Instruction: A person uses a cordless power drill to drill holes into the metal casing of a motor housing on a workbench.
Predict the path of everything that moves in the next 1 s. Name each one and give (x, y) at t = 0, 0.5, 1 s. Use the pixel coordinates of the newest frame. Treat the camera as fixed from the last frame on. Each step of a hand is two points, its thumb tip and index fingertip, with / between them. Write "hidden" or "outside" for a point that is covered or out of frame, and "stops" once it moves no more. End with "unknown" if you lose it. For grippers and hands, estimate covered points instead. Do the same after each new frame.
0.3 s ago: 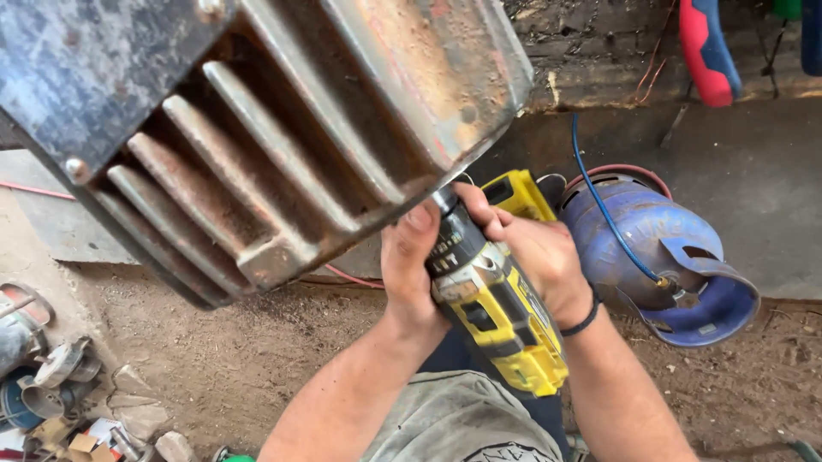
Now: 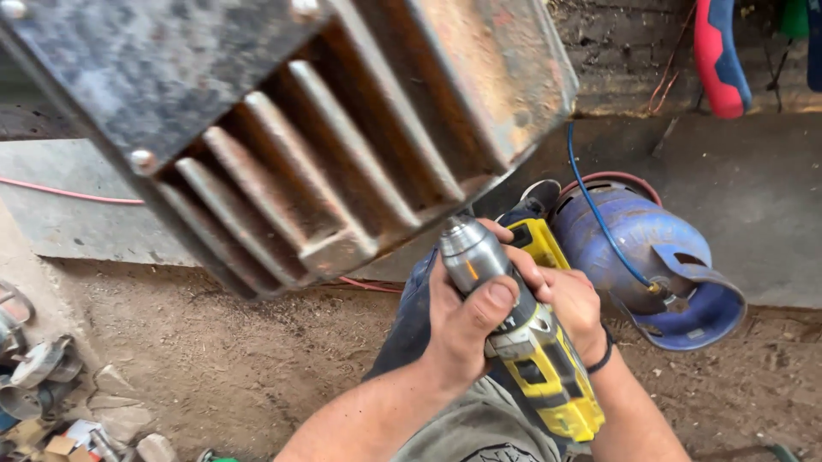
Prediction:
yellow and black cordless drill: (524, 334) (511, 322) (549, 380)
left hand: (510, 285)/(506, 229) (478, 257)/(501, 211) (532, 326)/(546, 312)
right hand: (532, 279)/(513, 245) (527, 282)/(517, 242) (555, 325)/(550, 317)

